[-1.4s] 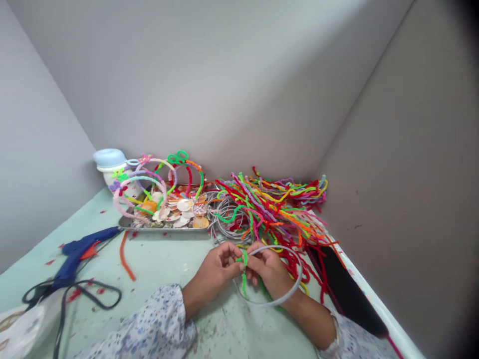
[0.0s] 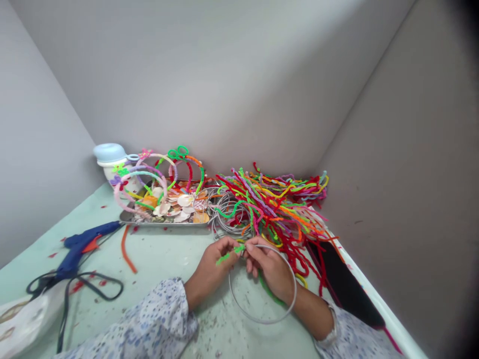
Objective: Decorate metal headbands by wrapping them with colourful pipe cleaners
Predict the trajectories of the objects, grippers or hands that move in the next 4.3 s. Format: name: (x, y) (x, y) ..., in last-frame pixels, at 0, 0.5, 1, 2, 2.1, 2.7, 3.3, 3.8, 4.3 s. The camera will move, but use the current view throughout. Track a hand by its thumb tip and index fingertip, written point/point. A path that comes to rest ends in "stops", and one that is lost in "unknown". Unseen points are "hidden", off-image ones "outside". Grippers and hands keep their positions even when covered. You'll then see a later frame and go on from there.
grey metal headband: (277, 320) (285, 325) (291, 330) (286, 326) (287, 328) (291, 344) (289, 352) outside (283, 347)
light green pipe cleaner: (240, 249) (242, 251) (244, 247) (244, 251) (244, 251) (244, 253) (244, 257) (245, 259) (250, 254)
left hand: (243, 251)/(242, 255) (245, 253)/(242, 259) (244, 258)/(247, 264) (246, 256)/(243, 261) (245, 256)/(243, 261) (242, 257)/(243, 261) (243, 261)/(245, 262) (242, 262)/(246, 264) (242, 256)/(247, 258)
right hand: (248, 244)/(246, 252) (244, 252)/(246, 253) (247, 253)/(250, 256) (250, 249)/(243, 250) (251, 249)/(243, 251) (251, 250)/(247, 257) (252, 257)/(246, 257) (253, 259)/(248, 262) (261, 246)/(254, 249)

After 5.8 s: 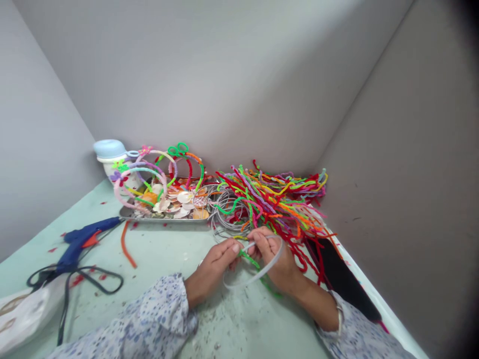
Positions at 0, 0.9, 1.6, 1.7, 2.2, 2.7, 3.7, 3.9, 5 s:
grey metal headband: (261, 273) (261, 273) (268, 283) (268, 281) (269, 277) (268, 280) (270, 292) (272, 293) (259, 297)
light green pipe cleaner: (252, 262) (252, 262) (254, 263) (254, 262) (254, 258) (250, 254) (248, 247) (248, 245) (238, 241)
left hand: (241, 247)/(242, 261) (246, 254)/(246, 259) (249, 257)/(246, 257) (248, 257)/(245, 257) (247, 254)/(244, 256) (246, 252)/(243, 259) (248, 252)/(247, 263) (248, 253)/(245, 259) (243, 250)/(236, 255)
right hand: (255, 234)/(247, 240) (255, 235)/(247, 237) (255, 235)/(247, 237) (255, 235)/(246, 238) (254, 235)/(247, 238) (255, 235)/(248, 239) (256, 239)/(248, 242) (256, 237)/(248, 240) (255, 246)/(246, 245)

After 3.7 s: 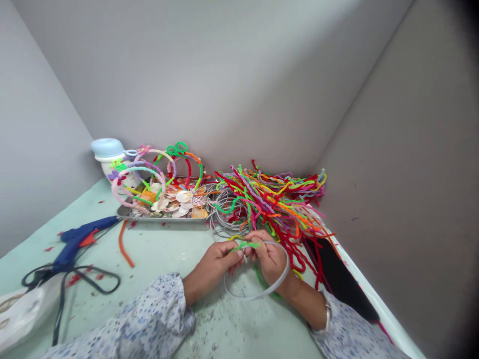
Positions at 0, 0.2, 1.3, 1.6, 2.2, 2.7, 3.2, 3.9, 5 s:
grey metal headband: (268, 291) (269, 292) (257, 296) (259, 292) (260, 323) (261, 331) (276, 322) (269, 337) (275, 320)
light green pipe cleaner: (246, 246) (246, 245) (236, 240) (235, 238) (236, 238) (235, 240) (239, 241) (238, 242) (240, 238)
left hand: (246, 251)/(245, 263) (246, 252)/(243, 258) (241, 250)/(234, 254) (239, 248)/(233, 252) (240, 247)/(236, 255) (240, 249)/(235, 255) (241, 245)/(239, 252) (238, 253)/(236, 256) (240, 249)/(242, 247)
right hand: (254, 238)/(246, 242) (255, 237)/(247, 240) (253, 245)/(244, 244) (244, 249)/(241, 242) (245, 248)/(241, 253) (244, 252)/(239, 255) (247, 243)/(245, 250) (245, 251)/(241, 258) (246, 242)/(245, 250)

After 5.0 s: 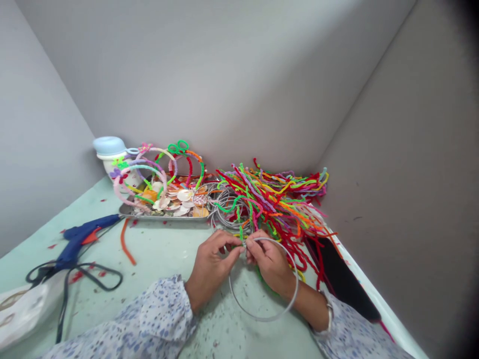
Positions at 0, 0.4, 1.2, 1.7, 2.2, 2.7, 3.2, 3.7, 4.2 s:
grey metal headband: (276, 317) (276, 318) (271, 321) (274, 329) (269, 325) (259, 302) (245, 281) (264, 303) (269, 303)
light green pipe cleaner: (242, 236) (243, 237) (243, 242) (243, 244) (244, 236) (247, 243) (249, 242) (248, 248) (250, 249)
left hand: (241, 247)/(243, 245) (242, 246)/(244, 242) (240, 247)/(246, 245) (239, 246)/(245, 248) (233, 241)/(236, 242) (237, 243)/(238, 244) (238, 244)/(246, 241) stops
right hand: (248, 240)/(247, 248) (250, 240)/(247, 249) (249, 242)/(247, 250) (249, 244)/(245, 246) (248, 245)/(240, 241) (243, 249)/(241, 242) (246, 246)/(245, 245) (245, 251)/(242, 249) (246, 251)/(241, 250)

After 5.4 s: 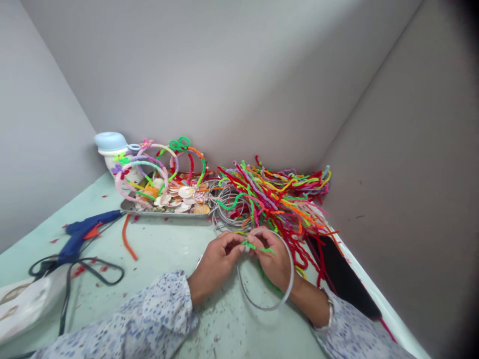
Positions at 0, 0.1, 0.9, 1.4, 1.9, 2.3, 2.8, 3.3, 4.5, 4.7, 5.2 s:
grey metal headband: (281, 303) (280, 304) (251, 261) (270, 289) (272, 283) (277, 288) (284, 300) (289, 307) (278, 317) (277, 326) (272, 335)
light green pipe cleaner: (249, 246) (250, 246) (246, 243) (241, 237) (242, 238) (241, 236) (242, 236) (243, 239) (240, 238) stops
left hand: (244, 247)/(250, 245) (244, 245)/(250, 245) (246, 242)/(245, 249) (244, 245)/(246, 252) (245, 246)/(245, 254) (244, 247)/(246, 252) (244, 248)/(248, 254) (244, 252)/(249, 257) (241, 242)/(237, 255) stops
right hand: (250, 236)/(249, 241) (250, 236)/(248, 240) (246, 240)/(245, 241) (247, 241)/(247, 241) (246, 240)/(247, 241) (245, 240)/(248, 243) (246, 242)/(248, 244) (246, 242)/(249, 247) (249, 241)/(247, 244) (248, 244)/(245, 246) (247, 247)/(243, 250)

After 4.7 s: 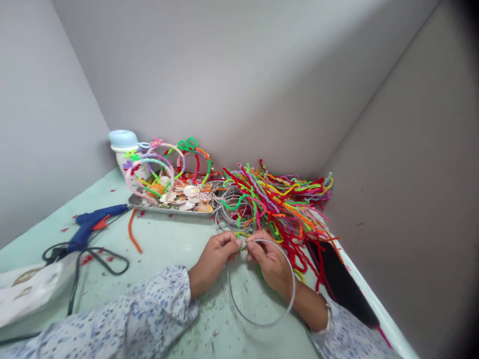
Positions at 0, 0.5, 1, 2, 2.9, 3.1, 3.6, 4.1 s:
grey metal headband: (275, 322) (270, 330) (271, 323) (270, 312) (269, 316) (267, 317) (267, 313) (266, 309)
light green pipe cleaner: (240, 236) (241, 237) (242, 235) (245, 238) (246, 237) (247, 236) (248, 240) (249, 244)
left hand: (242, 241)/(238, 253) (241, 243)/(237, 251) (241, 238)/(237, 248) (242, 241)/(240, 239) (243, 240)/(245, 240) (242, 240)/(244, 241) (241, 239)/(243, 244) (243, 241)/(245, 246)

